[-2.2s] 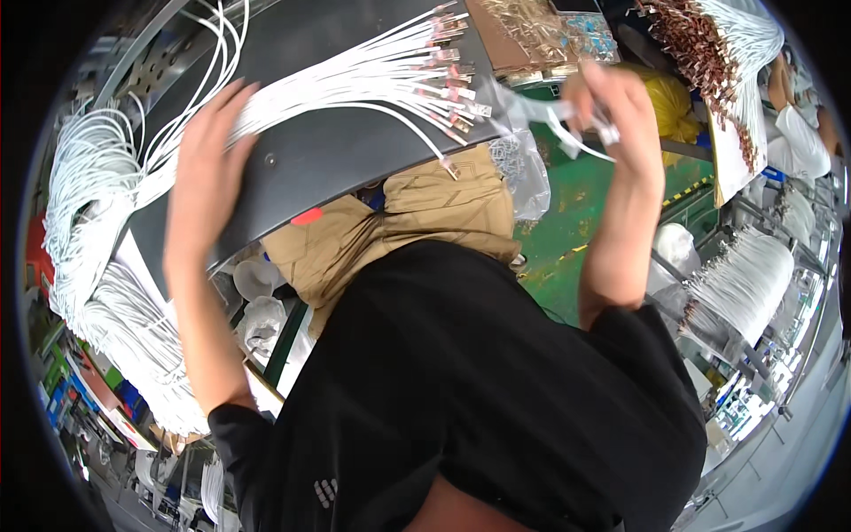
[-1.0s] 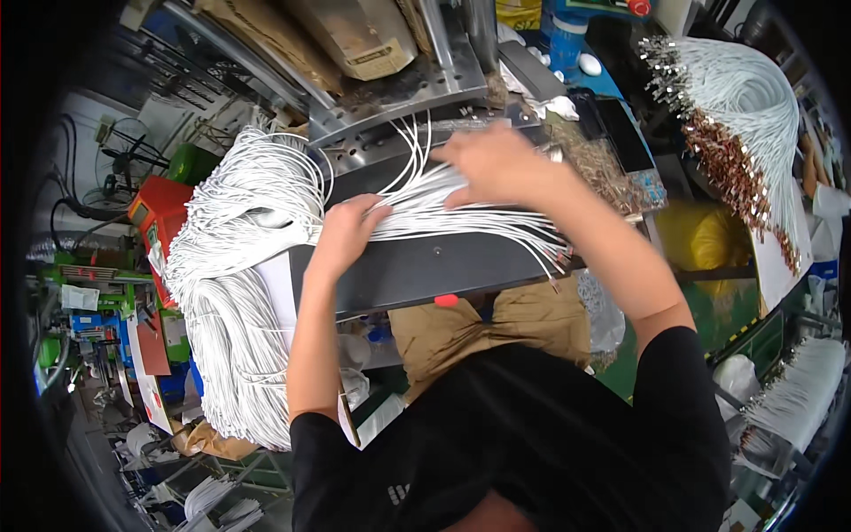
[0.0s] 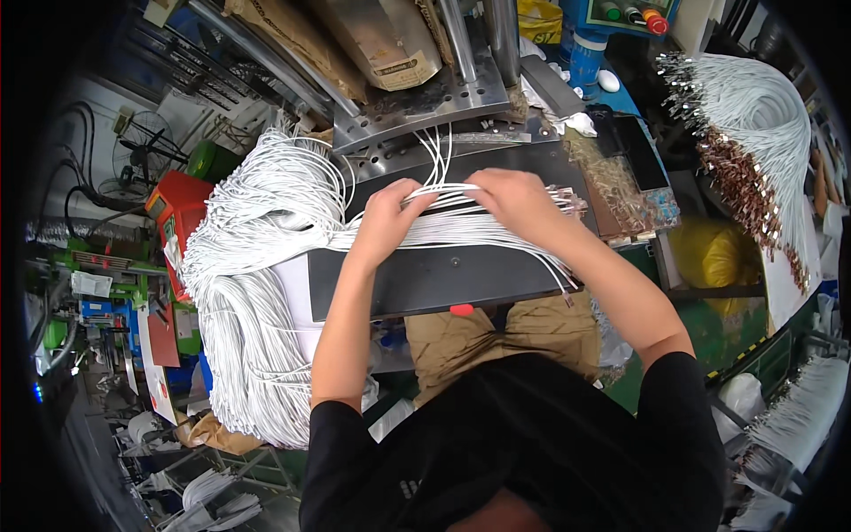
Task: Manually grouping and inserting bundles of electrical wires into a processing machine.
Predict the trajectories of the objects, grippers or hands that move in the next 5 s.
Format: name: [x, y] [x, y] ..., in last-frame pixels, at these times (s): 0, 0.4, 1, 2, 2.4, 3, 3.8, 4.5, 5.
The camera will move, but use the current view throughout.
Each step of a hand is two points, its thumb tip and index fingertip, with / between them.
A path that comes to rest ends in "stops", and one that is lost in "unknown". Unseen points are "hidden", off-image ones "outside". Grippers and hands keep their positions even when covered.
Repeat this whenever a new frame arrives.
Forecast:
metal jig bar: [485, 137] [485, 137] [485, 137] [488, 154] [486, 151] [496, 156] [494, 169] [496, 169] [502, 173]
group of four white cables: [445, 190] [462, 193] [498, 221] [475, 209] [483, 213] [475, 223] [480, 229] [477, 232] [481, 237]
left hand: [427, 196]/[424, 197] [431, 190]/[423, 196] [501, 227]/[510, 245] [490, 181]/[493, 185] [505, 183]/[507, 189] [487, 179]/[491, 187] [496, 193]/[493, 203] [477, 186]/[480, 200] [483, 188]/[488, 203]
right hand: [475, 199]/[480, 187] [516, 180]/[520, 174] [510, 175]/[497, 163] [514, 167]/[506, 163] [512, 160]/[505, 150] [507, 173]/[511, 165] [504, 192]/[509, 171] [513, 191]/[512, 176] [512, 195]/[513, 181]

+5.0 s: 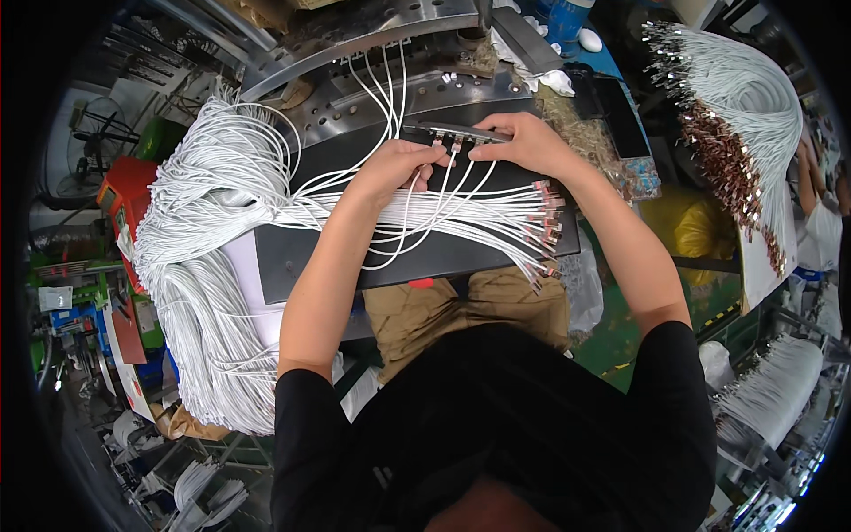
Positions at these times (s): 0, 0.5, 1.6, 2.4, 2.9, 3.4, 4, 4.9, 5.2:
metal jig bar: [463, 132] [453, 147] [448, 140] hidden hidden [373, 45] [370, 42] hidden hidden
group of four white cables: [439, 202] [443, 217] [456, 185] [392, 90] [394, 116] [388, 111] [381, 125] stops
left hand: [442, 148]/[446, 164] [356, 94]/[378, 103] [463, 221]/[461, 204] [404, 81]/[396, 90] [376, 71]/[364, 50] [362, 90]/[353, 76] [378, 304]/[396, 324] [361, 297]/[373, 299] [428, 299]/[433, 301]
right hand: [474, 156]/[475, 141] [425, 54]/[428, 48] [500, 139]/[494, 126] [416, 9]/[419, 6] [380, 70]/[385, 48] [413, 69]/[413, 46] [583, 269]/[580, 273] [567, 285]/[564, 282] [444, 304]/[433, 309]

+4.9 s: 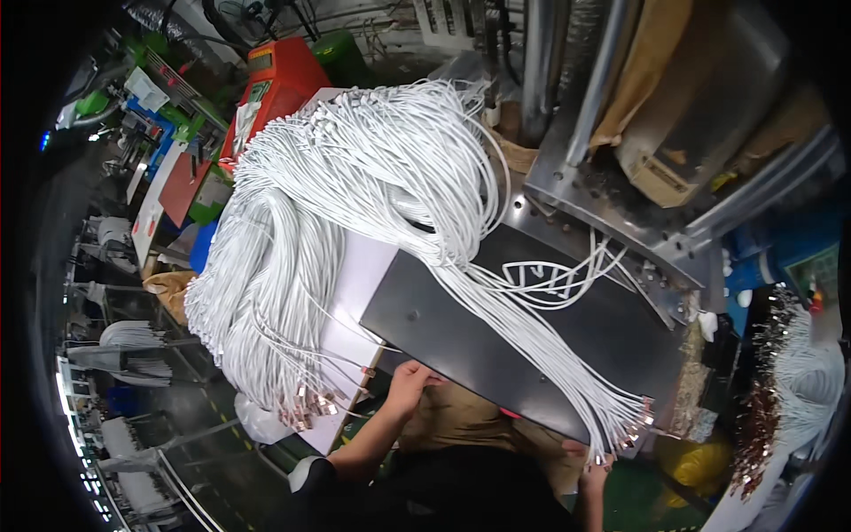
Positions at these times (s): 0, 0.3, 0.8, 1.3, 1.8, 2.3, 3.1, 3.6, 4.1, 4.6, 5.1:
white plastic runner: [539, 278] [539, 278] [621, 284] hidden hidden hidden hidden hidden hidden hidden hidden
metal jig bar: [645, 290] [645, 290] [645, 290] [645, 290] [645, 290] [645, 290] [645, 290] [632, 280] [627, 276] [626, 281] [621, 293]
group of four white cables: hidden hidden hidden [575, 287] [611, 329] [610, 328] [601, 374] [581, 331] [583, 345] [589, 348] [580, 350]
long bundle of white cables: [525, 330] [525, 330] [529, 322] [575, 384] stops
left hand: [432, 360]/[441, 370] [495, 412]/[495, 413] [548, 350]/[568, 322] [513, 269]/[504, 266] [550, 305]/[543, 299] [579, 308]/[572, 299] [598, 377]/[594, 389] [611, 279]/[615, 284] [615, 324]/[606, 321] [617, 326]/[611, 327] [610, 321]/[605, 322]
right hand: [585, 454]/[584, 450] [517, 435]/[502, 429] [631, 328]/[623, 323] [621, 456]/[619, 450] [636, 357]/[645, 331] [616, 343]/[623, 320] [649, 331]/[644, 312] [626, 326]/[636, 309] [642, 295]/[632, 283] [634, 309]/[630, 293] [624, 315]/[626, 299]

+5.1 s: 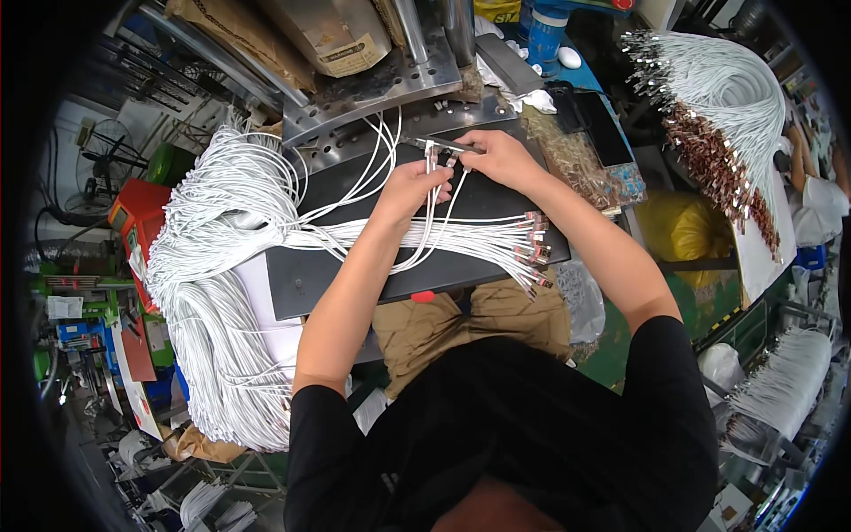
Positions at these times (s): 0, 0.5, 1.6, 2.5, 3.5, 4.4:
white plastic runner: hidden hidden hidden [383, 97] [431, 142] [431, 142]
metal jig bar: [445, 145] [445, 139] [445, 166] [445, 166] hidden hidden
group of four white cables: [382, 153] [382, 153] [383, 147] [159, 229] hidden hidden
group of four white cables: [435, 210] [433, 205] [441, 228] [441, 228] [394, 113] [397, 146]
left hand: [448, 171]/[449, 176] [444, 163]/[448, 174] [364, 112]/[373, 116] [180, 222]/[192, 236] [416, 133]/[402, 144] [371, 107]/[363, 84]
right hand: [461, 158]/[461, 146] [463, 161]/[463, 151] [447, 114]/[448, 101] [390, 74]/[395, 66] [418, 49]/[424, 46] [380, 109]/[379, 76]

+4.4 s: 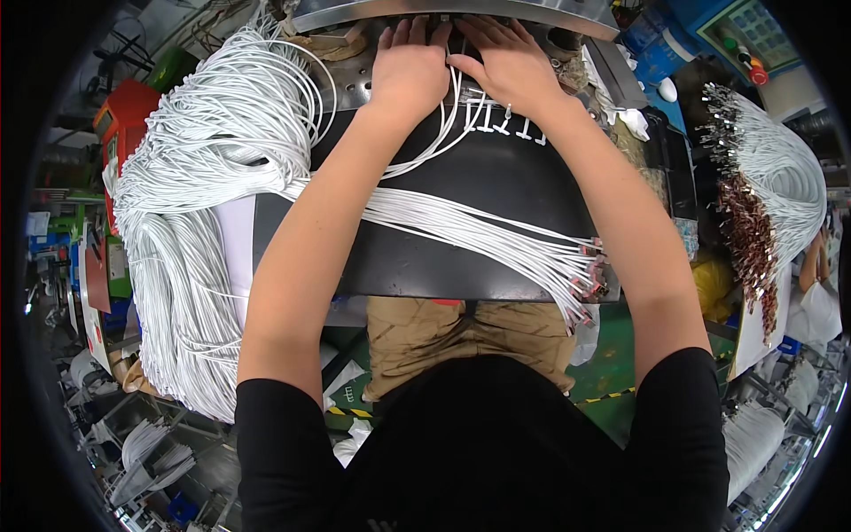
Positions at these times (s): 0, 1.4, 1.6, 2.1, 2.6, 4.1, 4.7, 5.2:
white plastic runner: [505, 120] [505, 120] [505, 120] [505, 120] [480, 120] hidden hidden hidden
group of four white cables: hidden hidden hidden hidden hidden [425, 170] [470, 147] [484, 239]
long bundle of white cables: [459, 223] [459, 223] [459, 223] [459, 223] [460, 217] [463, 185] [479, 227] [479, 227]
left hand: [439, 52]/[440, 22] [349, 289]/[359, 293] [347, 293]/[358, 297] [367, 292]/[378, 306] [522, 265]/[543, 228] [395, 175]/[389, 167] [406, 159]/[398, 155] [478, 228]/[472, 245]
right hand: [455, 57]/[464, 20] [566, 324]/[569, 302] [562, 332]/[565, 306] [512, 318]/[512, 309] [511, 175]/[511, 145] [486, 180]/[474, 150] [550, 172]/[536, 142] [536, 180]/[524, 158]

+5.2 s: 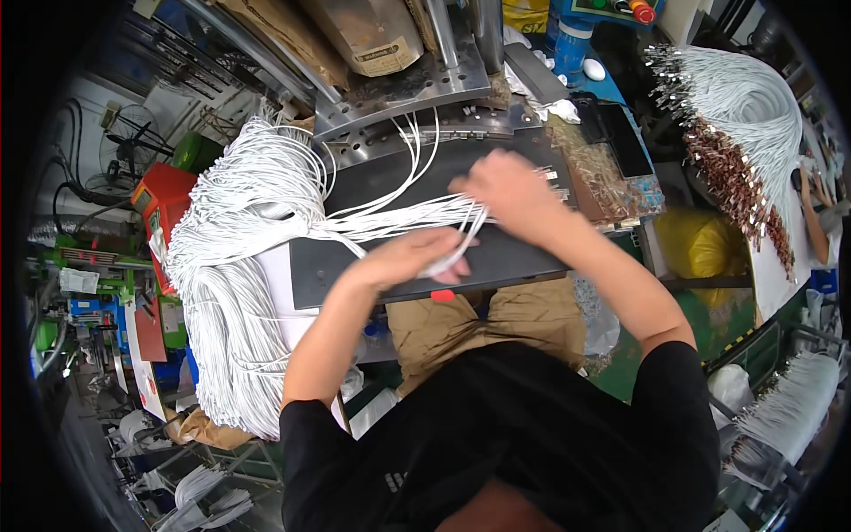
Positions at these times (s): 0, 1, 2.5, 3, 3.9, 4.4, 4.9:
white plastic runner: hidden hidden hidden hidden hidden [404, 95] [460, 139]
metal jig bar: [465, 133] [447, 132] [475, 156] [481, 154] [484, 170] [484, 170] [476, 164]
group of four white cables: [418, 157] [418, 157] [418, 157] [418, 157] [406, 135] [186, 197] hidden
group of four white cables: [463, 242] [447, 205] [456, 217] [455, 221] [470, 232] [470, 232] [478, 212]
left hand: [449, 232]/[452, 248] [449, 158]/[461, 159] [471, 179]/[468, 190] [455, 181]/[450, 188] [416, 132]/[431, 141] [218, 200]/[226, 213] [482, 237]/[479, 230]
right hand: [488, 185]/[475, 171] [480, 142]/[471, 124] [487, 173]/[487, 163] [492, 174]/[496, 161] [441, 58]/[442, 48] [425, 72]/[427, 58] [518, 167]/[508, 152]

